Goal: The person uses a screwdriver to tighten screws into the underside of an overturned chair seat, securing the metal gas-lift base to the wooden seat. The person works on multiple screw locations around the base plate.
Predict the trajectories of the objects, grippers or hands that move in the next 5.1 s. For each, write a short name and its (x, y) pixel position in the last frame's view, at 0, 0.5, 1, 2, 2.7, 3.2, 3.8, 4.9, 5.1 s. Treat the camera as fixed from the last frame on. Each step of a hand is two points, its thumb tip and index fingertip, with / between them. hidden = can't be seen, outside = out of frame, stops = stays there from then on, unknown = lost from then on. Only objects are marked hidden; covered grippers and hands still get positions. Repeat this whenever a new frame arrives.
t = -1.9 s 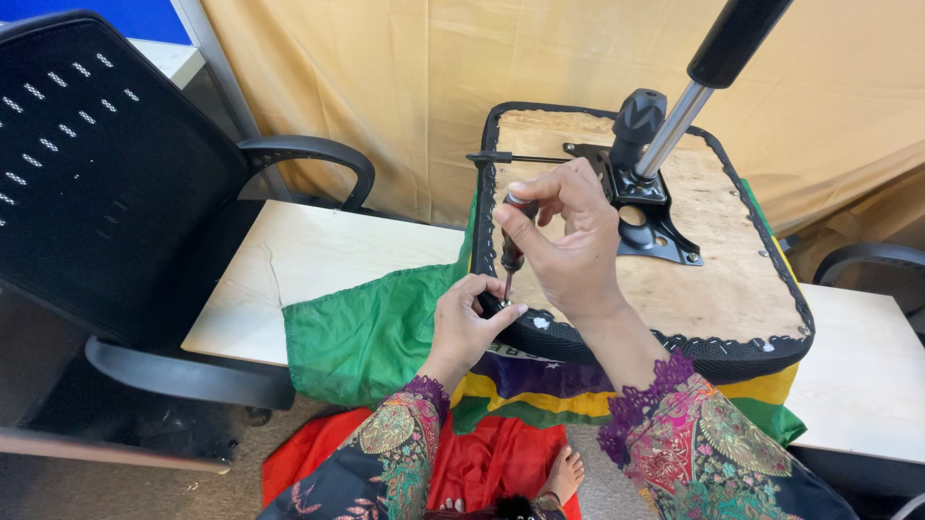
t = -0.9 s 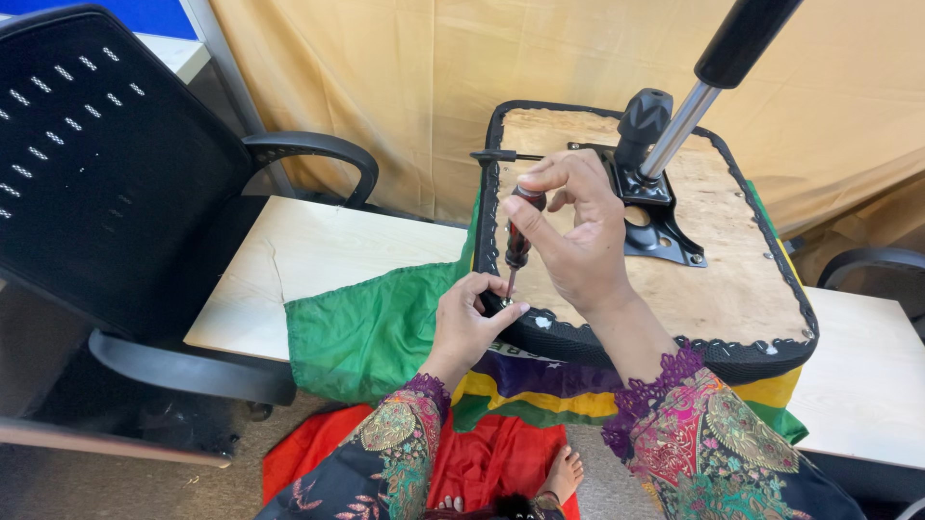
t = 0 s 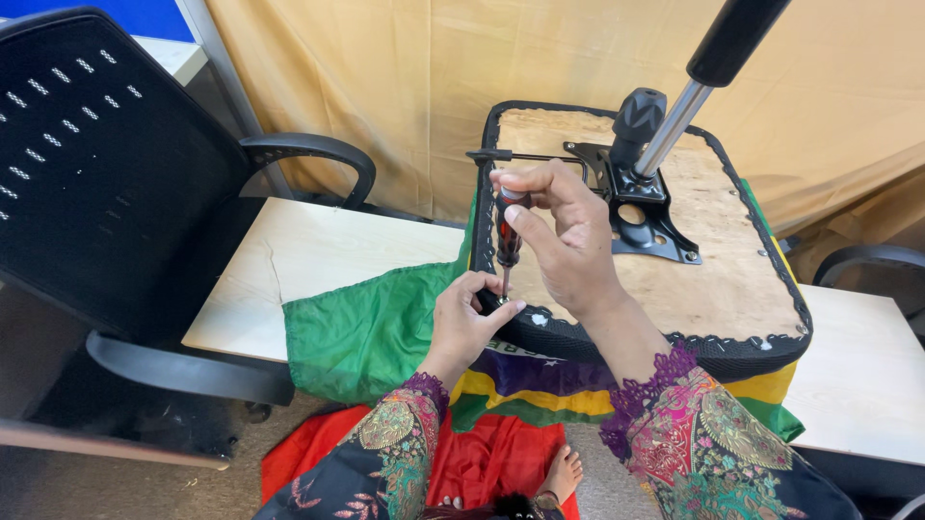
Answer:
red and black screwdriver: (509, 243) (516, 242) (517, 245) (518, 238) (518, 238) (521, 238) (524, 243) (739, 229) (777, 269)
right hand: (509, 212)/(508, 192) (513, 202)/(527, 180) (505, 207)/(527, 195) (530, 196)/(529, 177) (523, 198)/(525, 179) (520, 207)/(526, 179) (514, 217)/(533, 186) (800, 229)/(846, 227) (837, 279)/(877, 288)

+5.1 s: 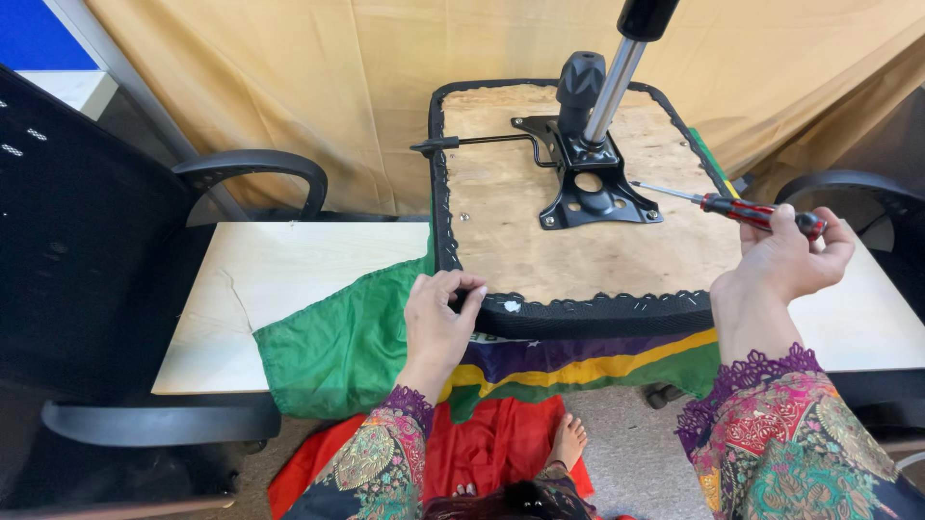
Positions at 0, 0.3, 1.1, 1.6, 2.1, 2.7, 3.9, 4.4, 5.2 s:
red and black screwdriver: (730, 208) (695, 212) (701, 196) (718, 213) (678, 218) (666, 213) stops
overturned chair seat with gas-lift base: (584, 201) (584, 201) (584, 201) (584, 201) (584, 201) (584, 201) (603, 201) (626, 191) (642, 191)
left hand: (481, 291)/(479, 284) (478, 291)/(478, 282) (484, 293)/(465, 291) (473, 289)/(484, 293) (465, 286)/(460, 278) (471, 285)/(457, 278) (466, 291)/(466, 291) (537, 264)/(513, 208) (551, 267)/(512, 204)
right hand: (786, 208)/(824, 211) (749, 212)/(784, 209) (756, 203)/(790, 207) (748, 227)/(782, 239) (684, 237)/(711, 229) (675, 236)/(689, 229) (664, 238)/(678, 226) (609, 239)/(625, 203) (576, 250)/(602, 198)

